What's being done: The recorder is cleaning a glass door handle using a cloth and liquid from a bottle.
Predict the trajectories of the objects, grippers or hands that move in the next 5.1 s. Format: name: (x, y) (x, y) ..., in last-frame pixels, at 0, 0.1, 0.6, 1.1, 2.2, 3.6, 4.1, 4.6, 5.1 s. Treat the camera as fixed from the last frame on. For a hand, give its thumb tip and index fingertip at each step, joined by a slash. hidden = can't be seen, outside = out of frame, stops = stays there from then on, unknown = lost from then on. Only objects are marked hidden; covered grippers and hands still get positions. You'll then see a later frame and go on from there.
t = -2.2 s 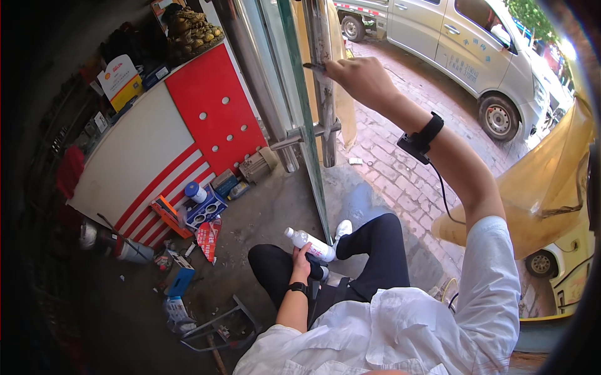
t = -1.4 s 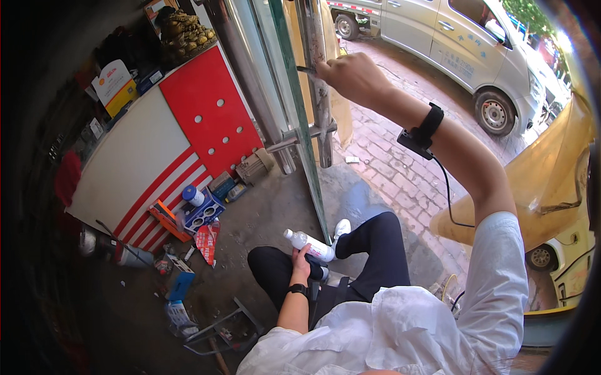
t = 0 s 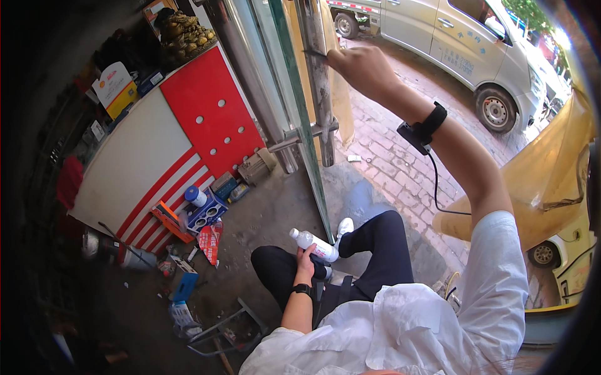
small black scraper blade: (316, 54) (310, 69) (312, 69) (320, 58) (316, 49) (306, 66) (311, 46) (311, 31) (313, 5)
right hand: (332, 63)/(337, 60) (328, 74)/(334, 70) (329, 75)/(335, 70) (331, 68)/(339, 65) (333, 63)/(336, 60) (327, 66)/(330, 65) (326, 49)/(329, 45) (326, 41)/(333, 39) (321, 19)/(335, 17)

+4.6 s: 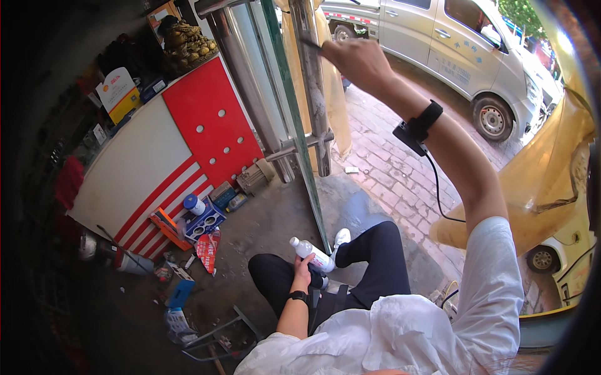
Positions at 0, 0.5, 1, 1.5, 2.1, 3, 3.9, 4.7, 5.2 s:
small black scraper blade: (312, 44) (314, 20) (305, 64) (307, 47) (306, 62) (313, 39) (314, 115) (311, 108) (314, 107)
right hand: (325, 54)/(333, 53) (322, 34)/(335, 31) (317, 67)/(324, 61) (316, 60)/(329, 57) (318, 70)/(328, 69) (324, 46)/(334, 44) (330, 119)/(330, 116) (333, 115)/(334, 115) (334, 115)/(336, 114)

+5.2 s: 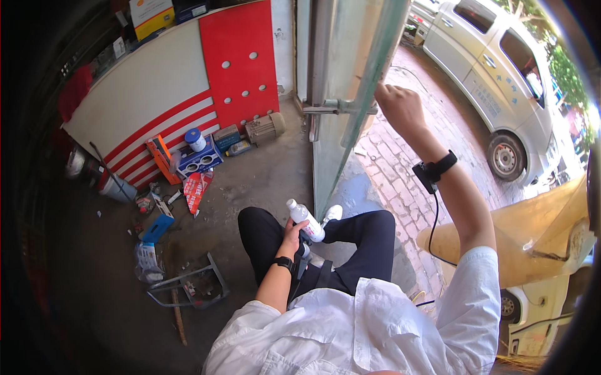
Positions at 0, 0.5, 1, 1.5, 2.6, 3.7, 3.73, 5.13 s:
small black scraper blade: (364, 79) (378, 73) (375, 76) (377, 66) (379, 65) (376, 66) (372, 66) (378, 69)
right hand: (381, 94)/(384, 94) (381, 83)/(391, 87) (380, 85)/(389, 90) (379, 78)/(389, 82) (380, 77)/(391, 82) (379, 79)/(387, 84) (377, 80)/(385, 85) (378, 85)/(386, 90)

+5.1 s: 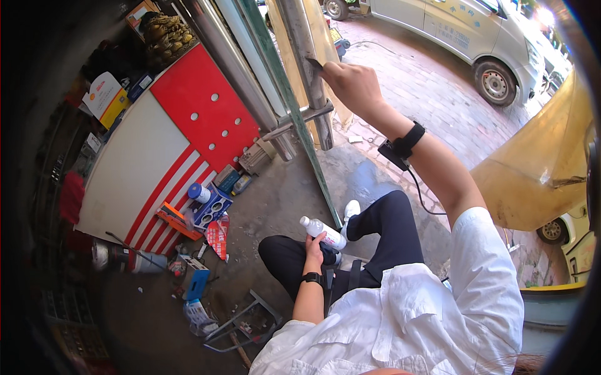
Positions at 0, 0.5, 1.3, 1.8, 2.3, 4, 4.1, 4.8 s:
small black scraper blade: (315, 63) (306, 81) (308, 74) (309, 75) (308, 90) (312, 69) (314, 64) (312, 55)
right hand: (322, 78)/(333, 79) (317, 88)/(328, 87) (323, 89)/(327, 89) (321, 89)/(328, 90) (324, 92)/(330, 92) (315, 79)/(329, 80) (315, 79)/(329, 80) (314, 68)/(328, 70)

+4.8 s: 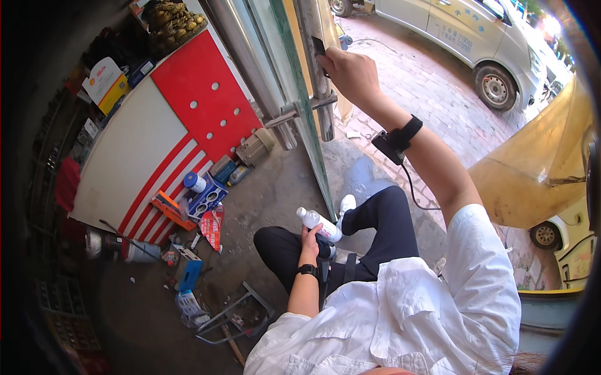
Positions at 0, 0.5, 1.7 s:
small black scraper blade: (318, 46) (313, 66) (312, 70)
right hand: (320, 59)/(333, 62) (316, 79)/(331, 80) (320, 81)/(328, 84)

